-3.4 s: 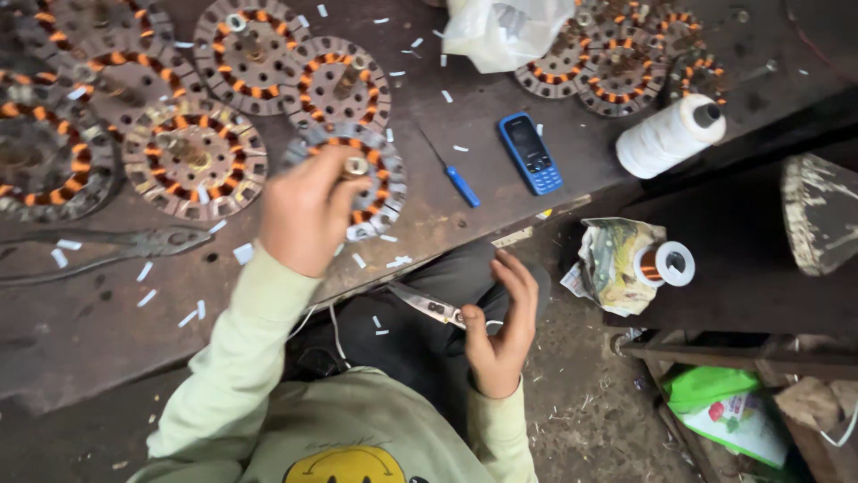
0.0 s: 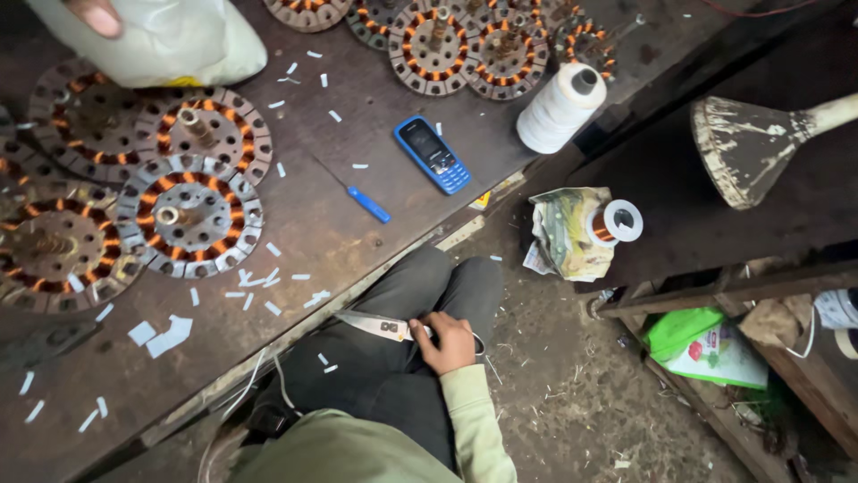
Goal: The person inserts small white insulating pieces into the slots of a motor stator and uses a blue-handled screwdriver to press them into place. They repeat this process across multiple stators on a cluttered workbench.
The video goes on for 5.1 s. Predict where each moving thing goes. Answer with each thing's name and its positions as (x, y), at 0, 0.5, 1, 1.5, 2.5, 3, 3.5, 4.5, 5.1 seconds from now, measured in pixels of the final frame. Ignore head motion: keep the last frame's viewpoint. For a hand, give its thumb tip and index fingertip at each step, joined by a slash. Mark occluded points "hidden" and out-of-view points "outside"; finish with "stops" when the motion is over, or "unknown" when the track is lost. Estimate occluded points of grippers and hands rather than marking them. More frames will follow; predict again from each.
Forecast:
brown stator with copper windings: (434, 48) (443, 54) (437, 60) (380, 254) (320, 249) (332, 256) (319, 244) (315, 253) (311, 260)
translucent white plastic bag: (161, 40) (146, 7) (146, 7) (146, 7) hidden hidden hidden hidden hidden
blue-handled screwdriver: (357, 196) (357, 196) (357, 196) (357, 196) (357, 196) (357, 196) (357, 196) (351, 198) (306, 282)
metal scissors: (391, 329) (408, 330) (409, 325) (384, 328) stops
left hand: (393, 77)/(377, 24) (440, 56)/(414, 12) (457, 12)/(432, 20) (316, 150)/(343, 199) (295, 240)/(299, 225) (317, 269)/(299, 237) (306, 256)/(284, 232) (305, 268)/(281, 235) (300, 271)/(278, 237)
right hand: (412, 324)/(423, 329) (409, 331)/(425, 330) (411, 321)/(429, 320) (437, 251)/(452, 201) (351, 226)/(352, 215) (394, 218)/(359, 221) (369, 215)/(374, 199) (329, 182)/(358, 182) (271, 288)/(328, 253)

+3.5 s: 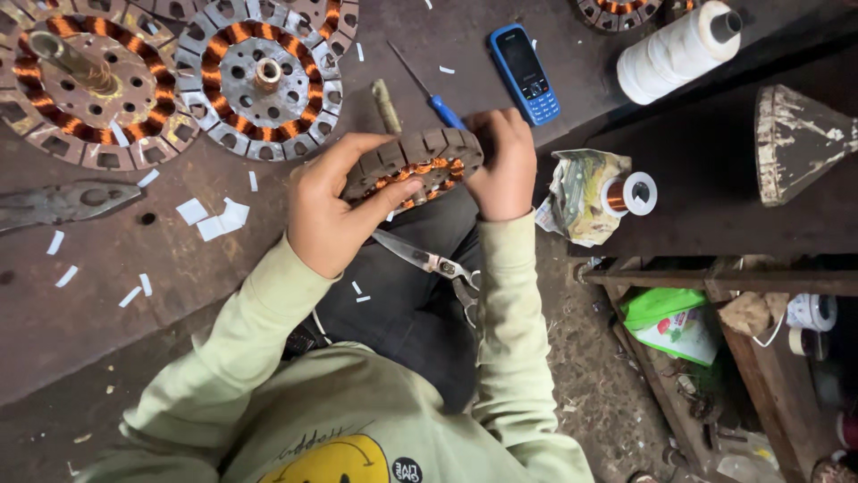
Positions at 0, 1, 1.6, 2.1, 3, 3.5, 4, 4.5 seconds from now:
brown stator with copper windings: (413, 166) (405, 176) (400, 185) (400, 173) (426, 177) (401, 169) (404, 177) (408, 180)
blue-handled screwdriver: (436, 102) (535, 138) (488, 241) (491, 67) (379, 129) stops
left hand: (418, 184)/(395, 146) (410, 197)/(399, 151) (408, 200)/(400, 155) (410, 190)/(390, 143) (269, 215)/(249, 202) (411, 202)/(394, 154) (402, 198)/(401, 160) (413, 201)/(401, 165)
right hand: (458, 140)/(473, 123) (590, 129)/(592, 132) (524, 267)/(572, 227) (507, 66)/(523, 56) (253, 259)/(206, 226) (336, 269)/(309, 234) (456, 195)/(451, 186) (445, 198)/(447, 192)

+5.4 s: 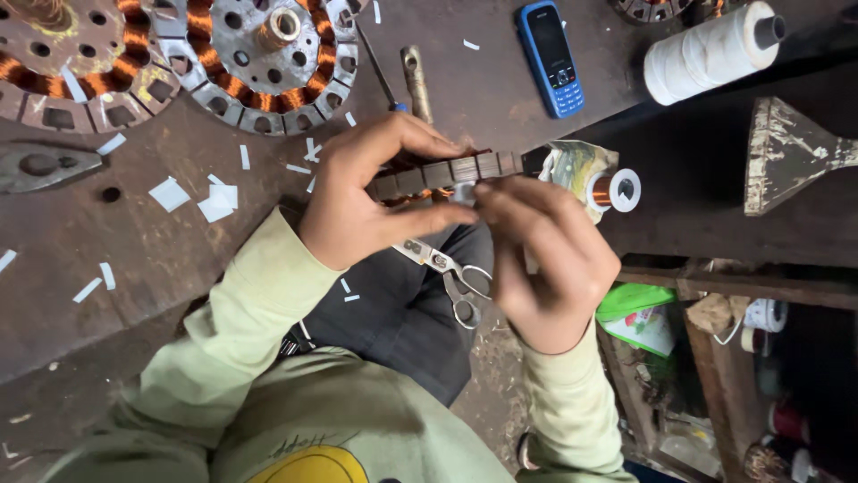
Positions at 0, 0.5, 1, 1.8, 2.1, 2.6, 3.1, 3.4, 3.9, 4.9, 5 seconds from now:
brown stator with copper windings: (440, 177) (445, 204) (454, 220) (455, 233) (465, 188) (456, 238) (460, 227) (452, 170) (449, 173) (442, 161) (443, 159)
small white insulating piece: (464, 195) (460, 217) (462, 224) (467, 233) (490, 184) (477, 245) (483, 223) (472, 182) hidden hidden hidden
left hand: (464, 218)/(442, 154) (463, 222)/(442, 176) (456, 258)/(451, 199) (468, 269)/(454, 205) (444, 207)/(439, 159) (435, 251)/(436, 215) (429, 236)/(437, 193) (440, 195)/(434, 142) (435, 203)/(446, 155) (466, 181)/(454, 131) (467, 179)/(455, 129)
right hand: (498, 214)/(487, 186) (459, 241)/(482, 177) (470, 265)/(492, 203) (462, 294)/(495, 211) (455, 226)/(507, 165) (440, 269)/(506, 225) (451, 258)/(515, 204) (447, 196)/(498, 186) (451, 196)/(472, 190) (247, 213)/(207, 190) (236, 209)/(203, 180)

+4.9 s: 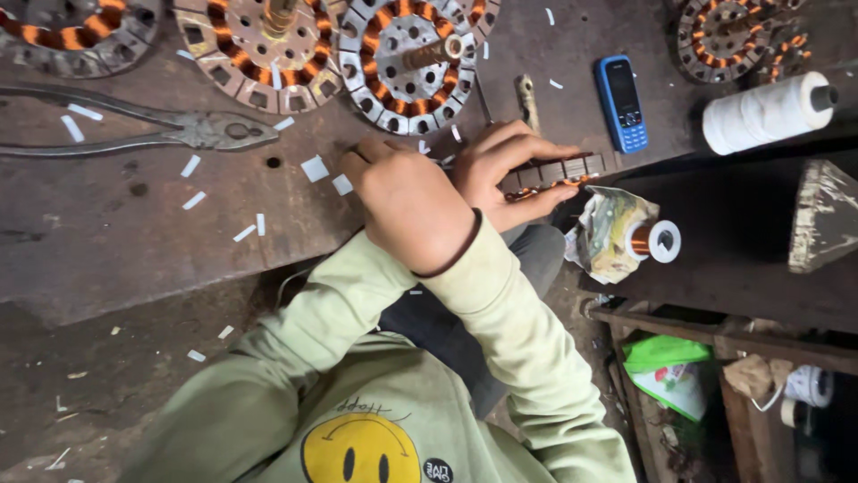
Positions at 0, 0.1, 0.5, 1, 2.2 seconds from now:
brown stator with copper windings: (550, 174) (551, 173) (543, 182) (557, 186) (566, 186)
left hand: (566, 194)/(568, 150) (567, 193)/(569, 149) (560, 204)/(567, 161) (561, 205)/(566, 167) (566, 206)/(570, 170)
right hand: (373, 195)/(349, 170) (367, 190)/(349, 162) (406, 201)/(387, 168) (612, 221)/(631, 218) (603, 223)/(613, 201)

